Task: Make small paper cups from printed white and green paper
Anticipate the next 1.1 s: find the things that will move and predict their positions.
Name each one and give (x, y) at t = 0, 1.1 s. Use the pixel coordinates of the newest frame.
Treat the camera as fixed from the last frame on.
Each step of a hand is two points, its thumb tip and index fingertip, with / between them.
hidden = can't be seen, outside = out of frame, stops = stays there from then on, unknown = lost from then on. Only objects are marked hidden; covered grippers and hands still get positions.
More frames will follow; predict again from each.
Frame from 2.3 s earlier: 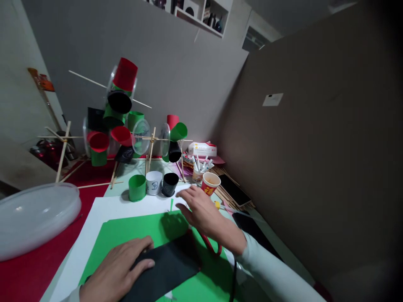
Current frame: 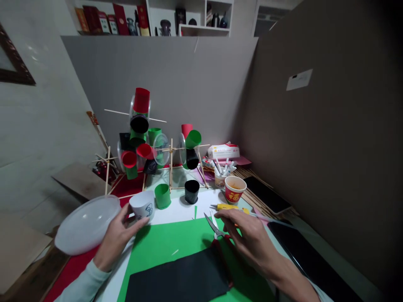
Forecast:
small white printed paper cup: (143, 206) (143, 196)
left hand: (148, 211)/(143, 200) (147, 202)/(143, 194)
right hand: (227, 221)/(216, 220) (224, 228)/(211, 228)

